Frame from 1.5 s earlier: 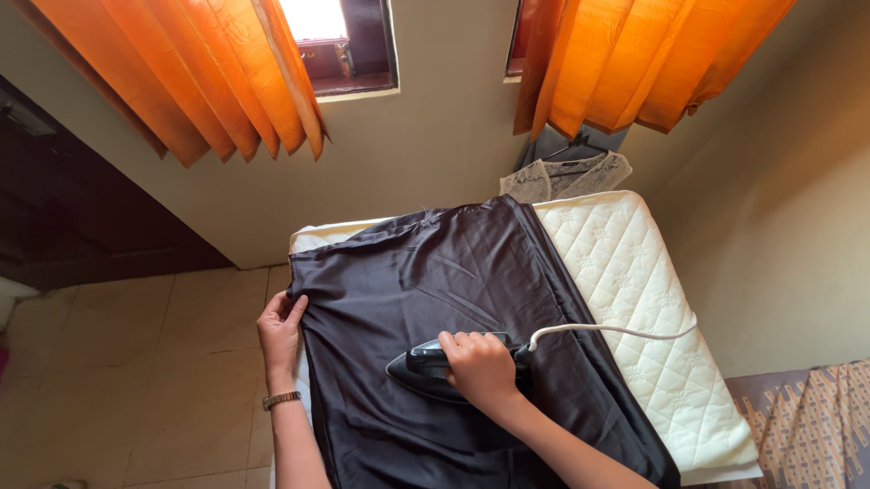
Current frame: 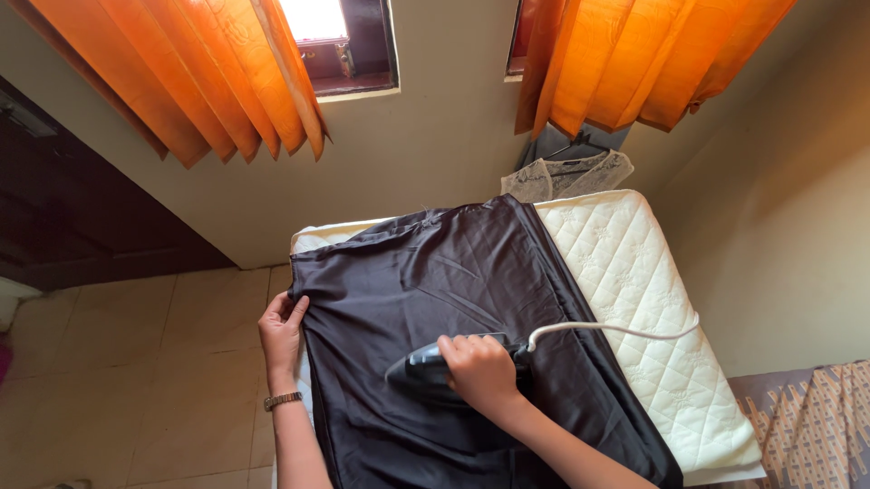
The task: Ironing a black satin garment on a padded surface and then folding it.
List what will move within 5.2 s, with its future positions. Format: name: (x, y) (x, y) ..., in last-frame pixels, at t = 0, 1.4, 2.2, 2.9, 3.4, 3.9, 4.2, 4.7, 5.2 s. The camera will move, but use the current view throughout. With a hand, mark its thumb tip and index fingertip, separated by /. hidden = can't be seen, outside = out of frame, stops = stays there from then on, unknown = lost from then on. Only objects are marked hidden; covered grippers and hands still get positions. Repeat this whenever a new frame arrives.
black corded clothes iron: (449, 371) (450, 378) (449, 358) (443, 378) (446, 370) (459, 397) (401, 391) (486, 402) (519, 389)
left hand: (306, 297)/(302, 293) (306, 297)/(302, 294) (306, 297)/(302, 291) (308, 297)/(303, 290) (313, 303)/(290, 295) (321, 419)/(316, 424) (317, 418)/(315, 421) (315, 419)/(312, 419) (320, 416)/(316, 425)
right hand: (458, 367)/(453, 355) (462, 374)/(454, 364) (450, 357)/(444, 338) (447, 383)/(435, 364) (450, 373)/(441, 351) (460, 404)/(453, 387) (407, 393)/(400, 379) (495, 413)/(484, 397) (524, 397)/(510, 375)

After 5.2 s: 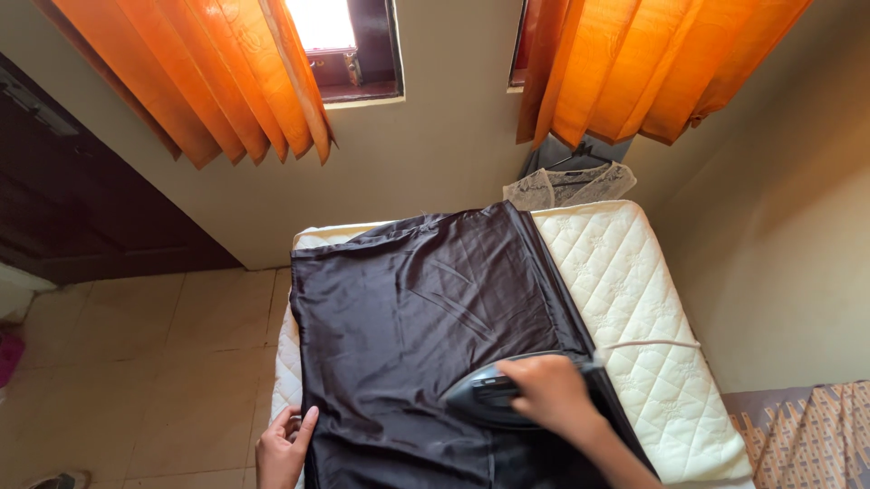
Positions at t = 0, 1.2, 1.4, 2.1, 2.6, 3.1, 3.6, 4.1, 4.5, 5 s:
black corded clothes iron: (511, 393) (466, 406) (520, 406) (451, 397) (429, 403) (441, 401) (451, 396) (455, 393) (455, 384) (465, 379)
right hand: (515, 400)/(502, 378) (472, 421)/(461, 398) (535, 417)/(518, 396) (456, 408)/(448, 384) (435, 412)/(429, 396) (448, 409)/(440, 393) (458, 403)/(451, 385) (459, 397)/(454, 382) (459, 388)/(456, 371) (470, 378)/(467, 363)

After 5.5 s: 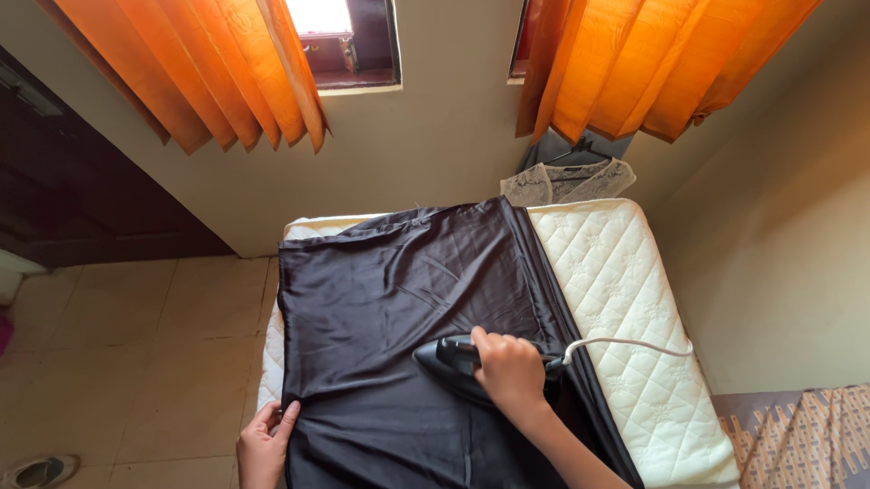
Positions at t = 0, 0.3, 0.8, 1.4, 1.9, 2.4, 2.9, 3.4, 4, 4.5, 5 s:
black corded clothes iron: (480, 371) (485, 379) (503, 372) (522, 366) (533, 356) (541, 347) (547, 345) (547, 343) (549, 339) (504, 383) (467, 397)
right hand: (484, 356)/(481, 350) (493, 381)/(486, 365) (508, 370)/(505, 356) (523, 355)/(526, 346) (531, 338)/(534, 332) (537, 328)/(544, 325) (544, 325)/(552, 323) (543, 321)/(552, 321) (549, 317)/(552, 313) (511, 386)/(496, 370) (475, 401)/(468, 386)

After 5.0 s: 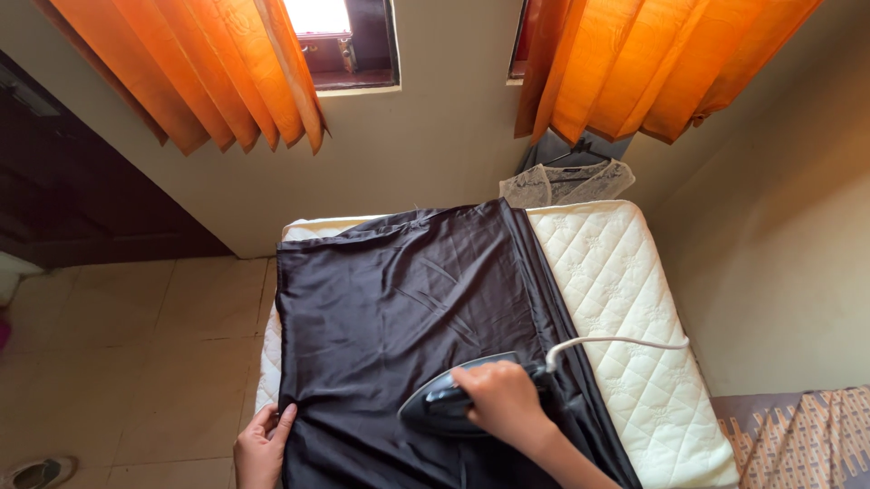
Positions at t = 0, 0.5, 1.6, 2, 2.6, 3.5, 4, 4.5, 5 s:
black corded clothes iron: (466, 399) (542, 357) (543, 356) (544, 352) (543, 351) (541, 347) (532, 354) (484, 356) (489, 334)
right hand: (474, 404)/(468, 388) (540, 342)/(545, 332) (541, 345)/(543, 334) (542, 342)/(543, 329) (541, 337)/(543, 330) (540, 331)/(543, 327) (530, 348)/(526, 335) (489, 345)/(486, 333) (490, 319)/(491, 309)

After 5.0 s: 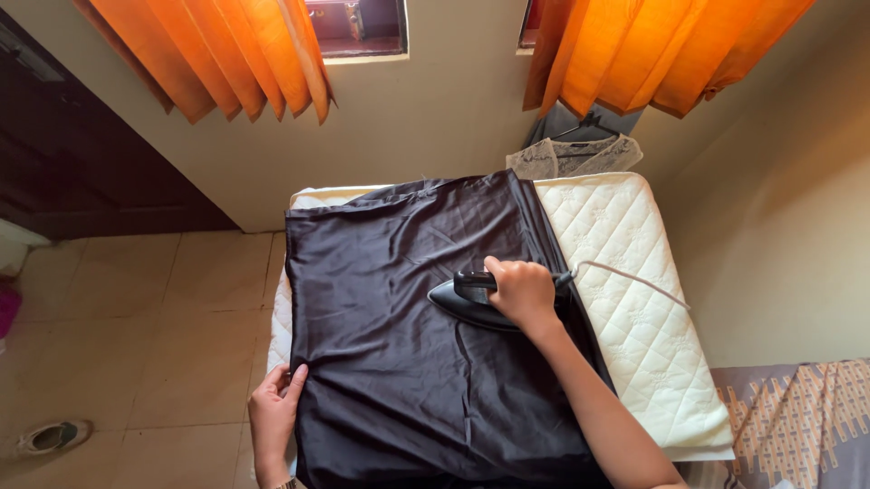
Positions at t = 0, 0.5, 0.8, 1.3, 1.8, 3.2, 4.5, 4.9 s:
black corded clothes iron: (493, 300) (498, 306) (502, 302) (502, 304) (506, 302) stops
right hand: (495, 285)/(496, 275) (497, 284)/(502, 282) (500, 287)/(503, 278) (500, 290)/(502, 280) (504, 283)/(509, 281) (505, 287)/(512, 285) (509, 298)/(512, 289) (503, 290)/(512, 286)

